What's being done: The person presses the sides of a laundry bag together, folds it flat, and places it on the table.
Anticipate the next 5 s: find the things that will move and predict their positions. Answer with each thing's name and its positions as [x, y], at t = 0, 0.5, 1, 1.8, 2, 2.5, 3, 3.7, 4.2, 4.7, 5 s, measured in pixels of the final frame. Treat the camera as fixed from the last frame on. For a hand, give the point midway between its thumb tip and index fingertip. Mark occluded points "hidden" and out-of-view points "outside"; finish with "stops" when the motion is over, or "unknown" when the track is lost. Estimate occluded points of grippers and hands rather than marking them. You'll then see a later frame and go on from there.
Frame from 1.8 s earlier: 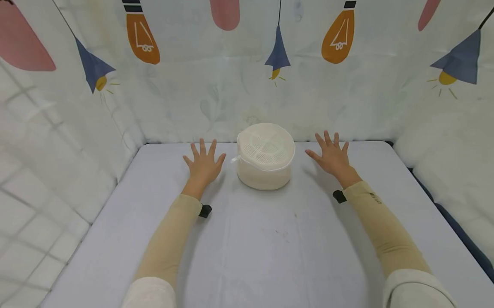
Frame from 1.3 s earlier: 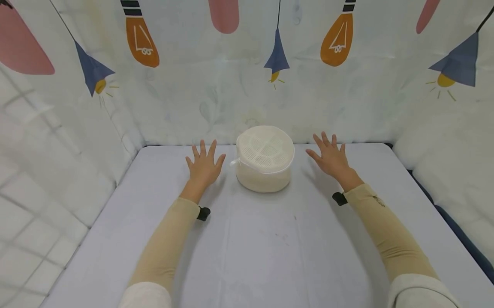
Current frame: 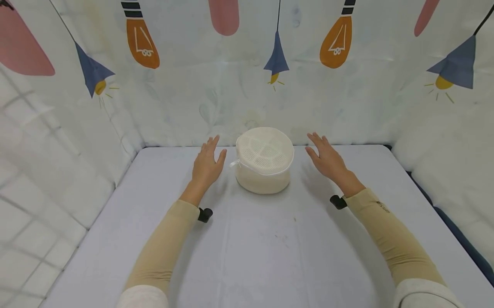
left hand: [213, 143] [214, 142] [214, 141] [219, 142] [221, 143] [226, 145] [230, 146] [229, 147] stops

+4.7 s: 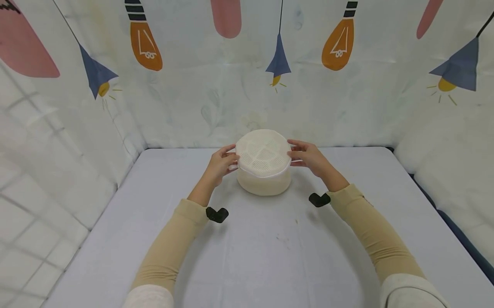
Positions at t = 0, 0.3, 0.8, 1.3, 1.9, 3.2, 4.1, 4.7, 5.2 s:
left hand: [229, 150] [229, 151] [228, 152] [228, 153] [229, 153] [229, 157] stops
right hand: [281, 146] [281, 147] [280, 148] [280, 149] [279, 151] [278, 155] [277, 157] stops

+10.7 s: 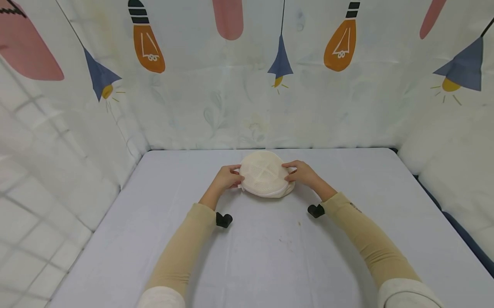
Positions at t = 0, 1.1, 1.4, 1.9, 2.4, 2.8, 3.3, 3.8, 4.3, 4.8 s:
left hand: [234, 173] [233, 171] [234, 172] [235, 174] [235, 173] [237, 171] [241, 172] [247, 175] unknown
right hand: [277, 172] [275, 173] [276, 175] [275, 177] [275, 177] [274, 175] [272, 174] [265, 173] [265, 177] [264, 180]

